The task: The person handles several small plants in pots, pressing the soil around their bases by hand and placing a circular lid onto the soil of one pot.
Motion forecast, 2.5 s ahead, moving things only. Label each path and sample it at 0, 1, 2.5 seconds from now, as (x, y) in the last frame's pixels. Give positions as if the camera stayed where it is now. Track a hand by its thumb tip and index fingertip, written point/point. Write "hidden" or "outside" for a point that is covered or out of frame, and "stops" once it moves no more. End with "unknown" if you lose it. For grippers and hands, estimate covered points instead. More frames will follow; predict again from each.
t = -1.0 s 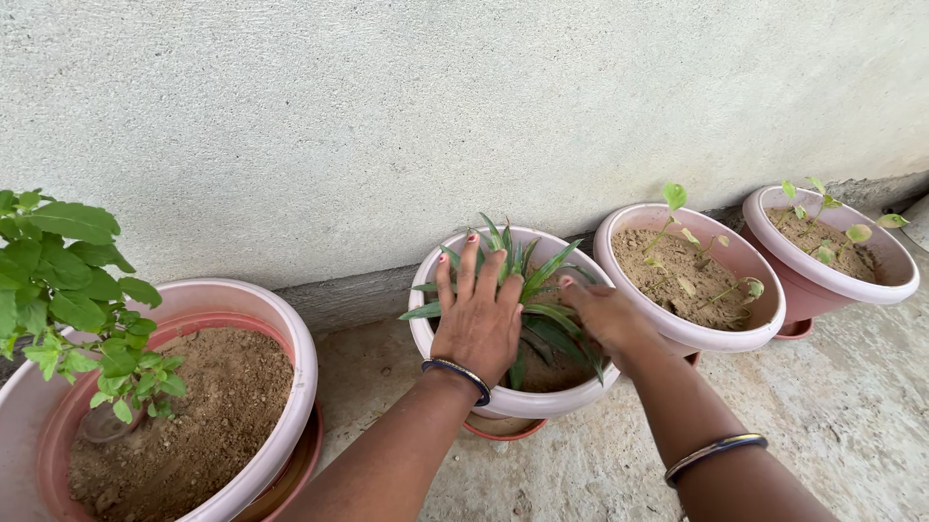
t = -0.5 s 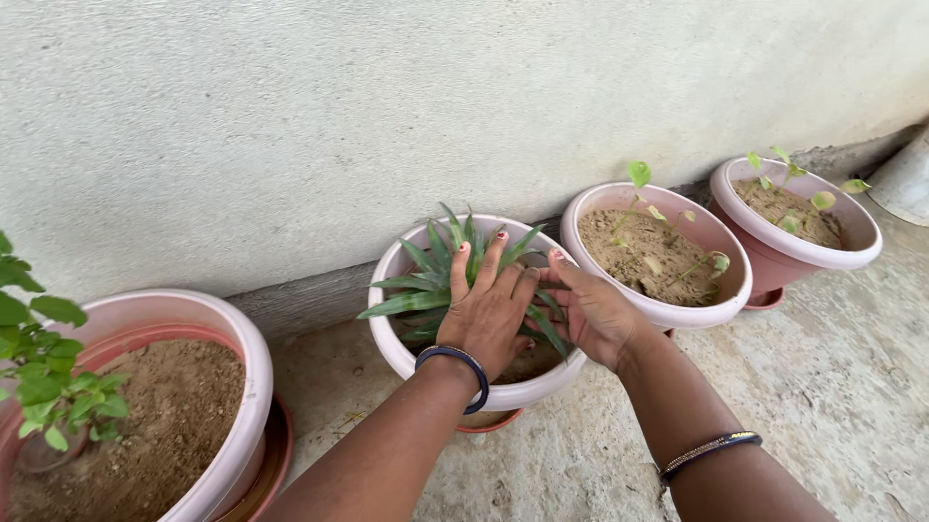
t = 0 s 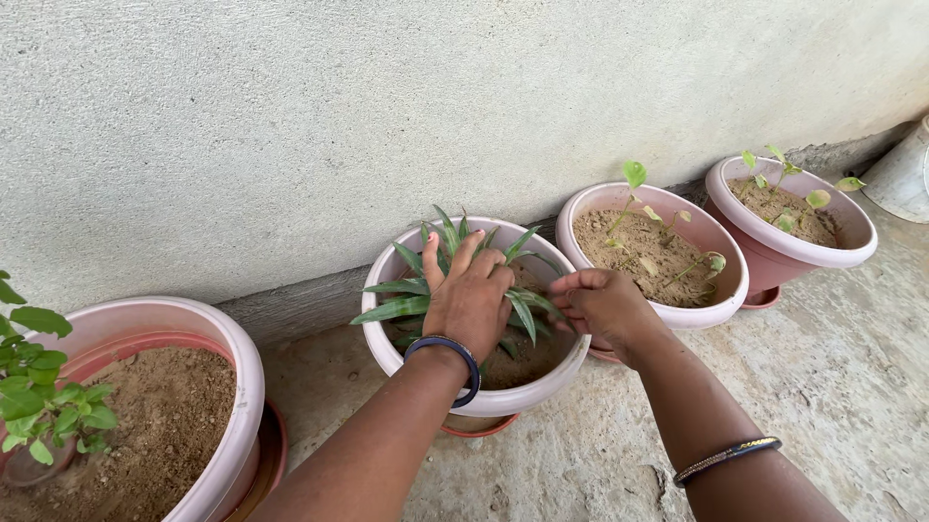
left hand: (501, 301)/(509, 286) (506, 325)/(515, 286) (489, 298)/(499, 287)
right hand: (566, 296)/(554, 291) (532, 300)/(524, 297) (560, 339)/(554, 314)

